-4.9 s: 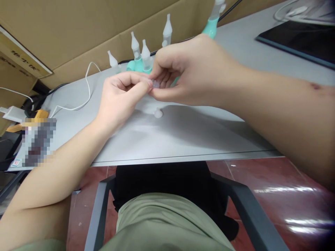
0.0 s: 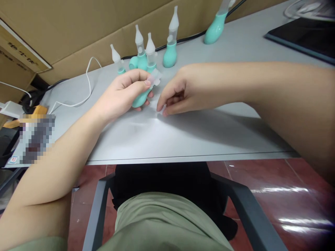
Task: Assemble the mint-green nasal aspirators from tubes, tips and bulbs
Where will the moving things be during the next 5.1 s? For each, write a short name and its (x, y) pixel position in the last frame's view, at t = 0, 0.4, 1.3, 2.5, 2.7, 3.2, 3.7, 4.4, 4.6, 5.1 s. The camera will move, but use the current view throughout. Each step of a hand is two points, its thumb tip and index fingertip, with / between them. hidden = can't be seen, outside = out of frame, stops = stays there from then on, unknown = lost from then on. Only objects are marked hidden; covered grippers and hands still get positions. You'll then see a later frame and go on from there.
mint-green bulb: (140, 98) (142, 104) (144, 112) hidden hidden (147, 102) (180, 58) (178, 61) stops
clear plastic tube: (154, 78) (158, 81) (159, 88) (159, 93) (158, 91) (157, 76) (191, 27) (185, 43) stops
white nozzle tip: (162, 111) (164, 70) (166, 83) (163, 89) (161, 88) (162, 61) outside (188, 26) stops
mint-green bulb: (121, 71) (121, 71) (121, 71) (121, 71) (121, 71) (121, 71) (121, 71) (121, 71) (121, 71) (126, 80)
left hand: (149, 83)/(152, 87) (166, 84)/(157, 90) (177, 91)/(154, 108) (164, 96)/(153, 112) (162, 94)/(155, 109) (170, 72)/(161, 91) (122, 60)/(116, 42) (118, 67)/(102, 31) (123, 69)/(110, 47) (124, 65)/(118, 63)
right hand: (166, 111)/(160, 111) (164, 65)/(162, 64) (167, 86)/(167, 86) (164, 91)/(166, 93) (163, 89)/(164, 89) (152, 91)/(157, 78) (179, 39)/(182, 27) (180, 76)/(193, 64) (183, 90)/(204, 81) (169, 100)/(189, 91)

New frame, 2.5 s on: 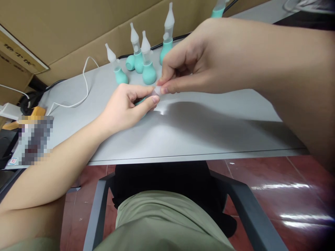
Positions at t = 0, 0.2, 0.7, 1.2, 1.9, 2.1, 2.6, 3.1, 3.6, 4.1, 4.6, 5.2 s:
mint-green bulb: hidden hidden (143, 102) (176, 56) (173, 59) stops
clear plastic tube: (155, 92) (154, 91) (152, 76) (185, 24) (180, 41) stops
white nozzle tip: (159, 89) (157, 87) (156, 60) outside (183, 24) stops
mint-green bulb: (121, 77) (121, 77) (121, 77) (121, 77) (121, 77) (121, 77) (122, 80) (137, 98) (138, 100) (142, 101) (145, 104) (140, 95)
clear plastic tube: (115, 64) (115, 64) (115, 64) (115, 64) (115, 64) (115, 64) (114, 63) (125, 81) (125, 86) (129, 89) (132, 92) hidden
white nozzle tip: (110, 54) (110, 54) (110, 54) (110, 54) (110, 54) (110, 54) (108, 53) (117, 65) (120, 73) (122, 74) (125, 77) (85, 58)
left hand: (160, 95)/(150, 111) (158, 93)/(152, 108) (164, 71)/(157, 90) (117, 60)/(111, 41) (114, 66)/(97, 31) (120, 69)/(106, 46) (120, 65)/(114, 62) (152, 78)/(140, 75) (150, 78)/(140, 84) (146, 80)/(141, 83) (141, 80)/(140, 87) (118, 68)/(122, 68)
right hand: (161, 90)/(162, 92) (160, 88)/(160, 88) (148, 91)/(152, 77) (174, 38)/(176, 25) (177, 75)/(190, 62) (181, 88)/(202, 79) (166, 99)/(186, 90) (140, 110)/(147, 98) (134, 104)/(150, 102) (138, 109)/(155, 108) (142, 110)/(163, 107) (137, 105)/(137, 100)

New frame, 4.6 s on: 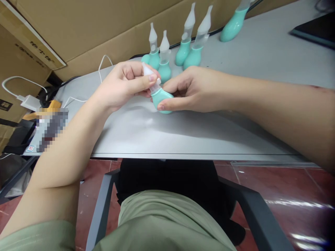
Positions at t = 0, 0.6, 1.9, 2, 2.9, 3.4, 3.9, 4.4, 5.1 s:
mint-green bulb: (163, 100) (157, 92) (134, 78) (134, 78) (134, 78) (134, 78) (134, 78) hidden hidden
clear plastic tube: (155, 86) (130, 77) (142, 102) (142, 102) (140, 110) (128, 102) (131, 97) (138, 89) (139, 93)
white nozzle tip: (148, 73) (124, 52) (148, 93) (148, 94) (148, 93) (145, 109) (139, 122) stops
small clear valve cap: hidden hidden hidden hidden hidden hidden (136, 96) (144, 86) (144, 90)
left hand: (159, 78)/(157, 84) (142, 64)/(144, 64) (151, 113)/(144, 108) (153, 112)/(144, 108) (141, 122)/(143, 114) (136, 110)/(130, 106) (144, 112)/(135, 101) (154, 104)/(140, 92) (149, 106)/(142, 95)
right hand: (155, 107)/(178, 105) (150, 102)/(151, 98) (134, 100)/(146, 98) (133, 99)/(147, 98) (136, 91)/(147, 96) (139, 114)/(144, 110) (135, 109)/(142, 106) (139, 88)/(149, 90) (137, 92)/(150, 95)

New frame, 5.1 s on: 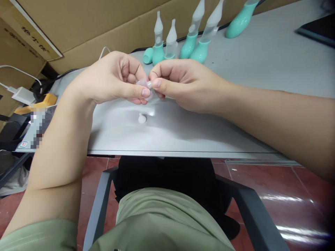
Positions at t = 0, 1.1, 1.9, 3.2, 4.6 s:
clear plastic tube: (144, 86) (143, 86) (141, 92) (143, 91) (142, 99)
small clear valve cap: (149, 84) (148, 84) (146, 90) (148, 91) (150, 99)
left hand: (154, 101)/(146, 89) (152, 102)/(143, 89) (154, 107)/(143, 95) (150, 105)/(145, 96) (145, 114)/(145, 106)
right hand: (141, 85)/(154, 90) (135, 87)/(152, 90) (137, 97)/(150, 92) (144, 87)/(148, 88) (151, 99)/(151, 95)

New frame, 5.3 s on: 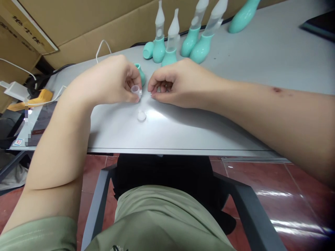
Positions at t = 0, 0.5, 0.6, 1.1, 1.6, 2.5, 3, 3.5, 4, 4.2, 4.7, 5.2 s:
white nozzle tip: (141, 116) (141, 116) (141, 116) (142, 115) (144, 118) (155, 67) (158, 65) (158, 65) (157, 57) (157, 57) (156, 62) (156, 64)
left hand: (139, 101)/(135, 96) (130, 101)/(130, 91) (127, 97)/(128, 84) (142, 117)/(139, 117) (137, 116)/(140, 122) (174, 77)/(155, 76) (167, 78)/(154, 75) (165, 77)/(153, 75) (177, 64)/(156, 68) (175, 65)/(155, 68) (176, 68)/(157, 71) (175, 72)/(156, 73)
right hand: (155, 95)/(150, 96) (157, 92)/(151, 94) (156, 92)/(152, 95) (157, 90)/(157, 96) (158, 92)/(157, 98) (149, 80)/(157, 71) (142, 78)/(163, 67) (143, 73)/(163, 66) (140, 67)/(157, 61) (139, 69)/(161, 61) (146, 65)/(159, 62) (150, 66)/(165, 60)

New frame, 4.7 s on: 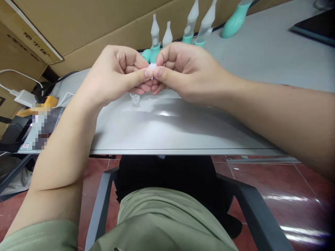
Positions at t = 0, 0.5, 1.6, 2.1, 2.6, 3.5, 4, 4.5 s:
white nozzle tip: (152, 69) (152, 71) (133, 110) (134, 113) stops
mint-green nasal aspirator: (167, 37) (167, 37) (167, 37) (167, 37) (167, 37) (157, 70) (157, 78) (160, 83)
left hand: (170, 74)/(153, 77) (170, 77)/(153, 78) (126, 112)/(131, 113) (130, 118)/(133, 109) (150, 61)/(140, 63) (165, 74)/(155, 69) (159, 85)/(158, 79) (169, 89)/(157, 84)
right hand: (143, 72)/(155, 68) (148, 72)/(160, 67) (149, 112)/(145, 115) (149, 104)/(146, 99) (153, 73)/(157, 37) (154, 84)/(152, 80) (156, 95)/(164, 93) (159, 102)/(167, 98)

